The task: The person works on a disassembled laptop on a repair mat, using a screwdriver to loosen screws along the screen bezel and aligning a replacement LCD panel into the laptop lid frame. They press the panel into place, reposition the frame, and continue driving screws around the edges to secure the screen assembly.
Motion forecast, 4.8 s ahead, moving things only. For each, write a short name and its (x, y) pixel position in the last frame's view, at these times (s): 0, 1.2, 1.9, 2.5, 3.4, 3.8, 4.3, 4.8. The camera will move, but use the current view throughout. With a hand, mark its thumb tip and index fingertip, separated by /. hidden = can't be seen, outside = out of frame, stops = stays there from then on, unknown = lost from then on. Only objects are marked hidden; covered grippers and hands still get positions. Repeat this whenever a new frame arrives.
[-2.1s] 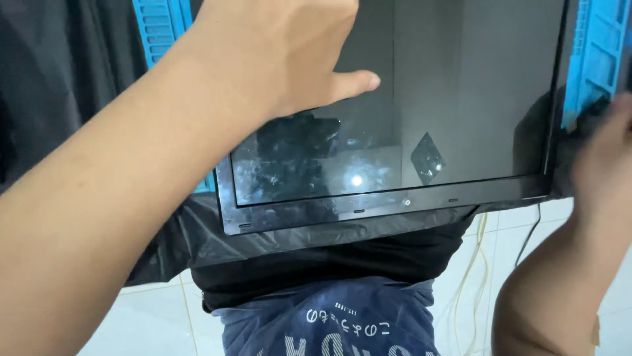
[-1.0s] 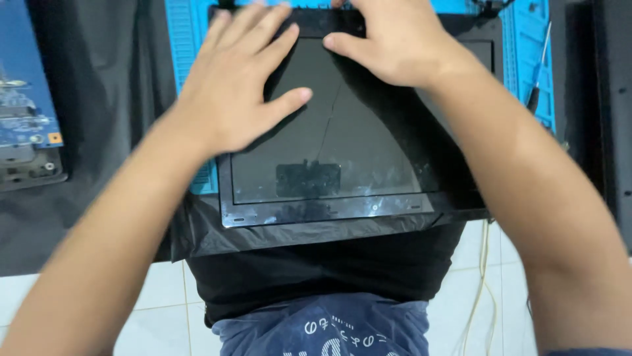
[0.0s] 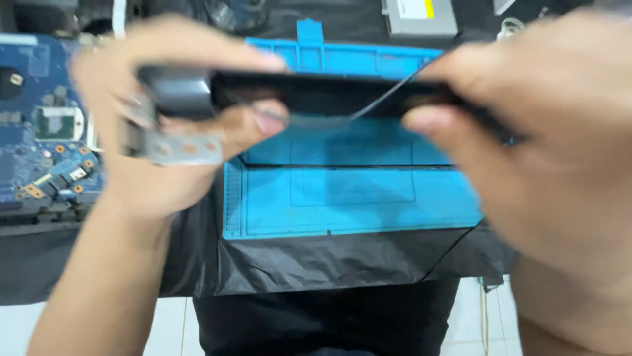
black Acer laptop screen assembly: (355, 104) (394, 142) (384, 98) (356, 174) stops
left hand: (277, 110)/(263, 84) (223, 154)/(225, 125) (222, 93)/(240, 97) (257, 151)/(266, 141) (274, 272)/(271, 220) (259, 269)/(253, 204) (266, 262)/(264, 208) (445, 227)/(458, 162)
right hand: (410, 121)/(426, 83) (628, 163)/outside (538, 135)/(519, 121) (475, 181)/(470, 180) (355, 284)/(363, 242) (287, 242)/(276, 196) (320, 221)/(321, 168) (429, 224)/(468, 184)

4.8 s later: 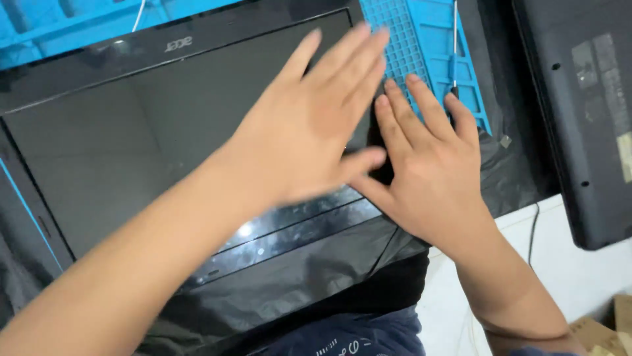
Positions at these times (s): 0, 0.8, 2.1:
black screwdriver with blue tape: (454, 85) (476, 100) (485, 114)
left hand: (371, 173)/(364, 73) outside outside
right hand: (352, 170)/(385, 100) (468, 142)/(485, 122) (477, 156)/(490, 141)

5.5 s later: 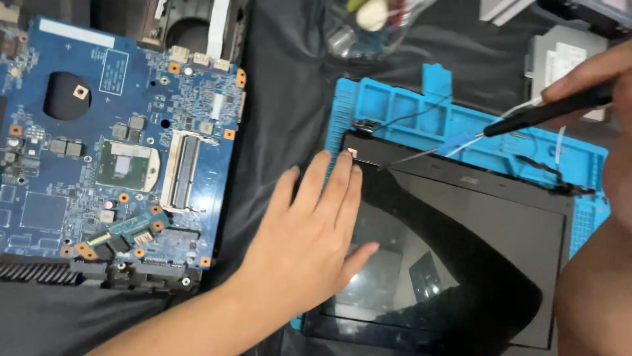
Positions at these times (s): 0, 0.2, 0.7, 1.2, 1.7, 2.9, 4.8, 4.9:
black screwdriver with blue tape: (492, 131) (437, 110) (417, 86) (410, 73) (406, 101) (437, 76) outside outside
left hand: (373, 245)/(356, 177) (371, 259)/(350, 175) (380, 250)/(353, 168) (379, 249)/(352, 164) (384, 245)/(358, 161) (382, 239)/(353, 156) (372, 243)/(352, 185) (431, 252)/(434, 202)
right hand: (619, 61)/(567, 91) (551, 60)/(545, 42) (478, 46)/(502, 5) (460, 67)/outside (424, 95)/(435, 52) (417, 95)/(434, 42) outside outside

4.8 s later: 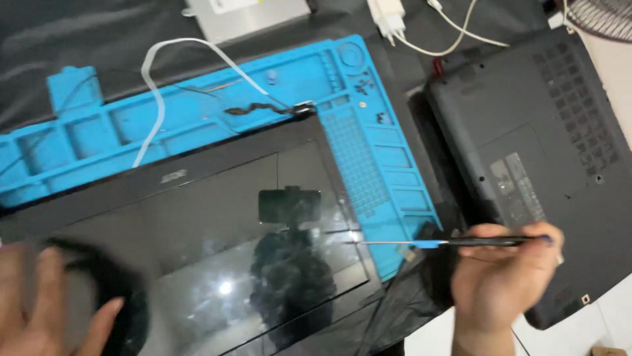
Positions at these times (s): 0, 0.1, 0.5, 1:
black screwdriver with blue tape: (454, 241) (448, 244) (468, 276) hidden
left hand: (121, 301)/(44, 262) (179, 280)/(141, 236) (387, 95)/(379, 96) (400, 83)/(395, 83)
right hand: (544, 248)/(518, 241) (548, 249)/(521, 242) (569, 270)/(537, 261) (558, 279)/(542, 266)

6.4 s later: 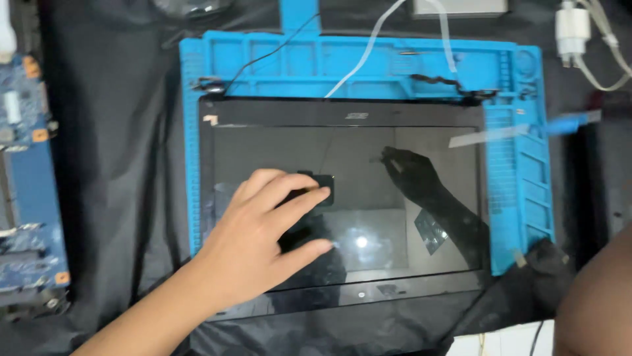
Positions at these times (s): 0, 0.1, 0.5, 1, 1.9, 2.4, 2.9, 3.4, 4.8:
black screwdriver with blue tape: hidden (631, 69) outside (629, 64) outside (626, 77) outside (624, 82) (626, 58)
left hand: (324, 248)/(323, 192) (321, 253)/(327, 194) (317, 252)/(308, 177) (455, 191)/(479, 125) (454, 189)/(479, 124) (454, 189)/(483, 124) (456, 187)/(485, 121) (454, 186)/(479, 123) (454, 178)/(485, 110)

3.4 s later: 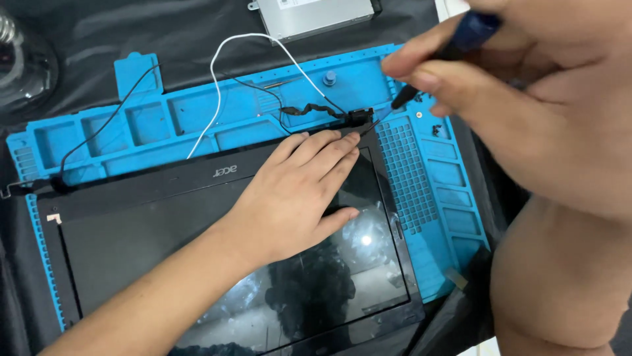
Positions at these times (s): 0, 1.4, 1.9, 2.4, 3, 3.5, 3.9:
black screwdriver with blue tape: (400, 101) (398, 78) (400, 80) (419, 68) (470, 85) (461, 150) (430, 164)
left hand: (352, 218)/(351, 153) (348, 211)/(351, 140) (348, 208)/(349, 138) (349, 200)/(339, 143) (306, 229)/(298, 156) (291, 229)/(274, 159) (314, 220)/(285, 142)
right hand: (428, 61)/(417, 35) (465, 30)/(435, 38) (430, 29)/(422, 40) (490, 26)/(459, 43) (510, 18)/(490, 26) (452, 83)/(445, 45) (412, 125)/(409, 90)

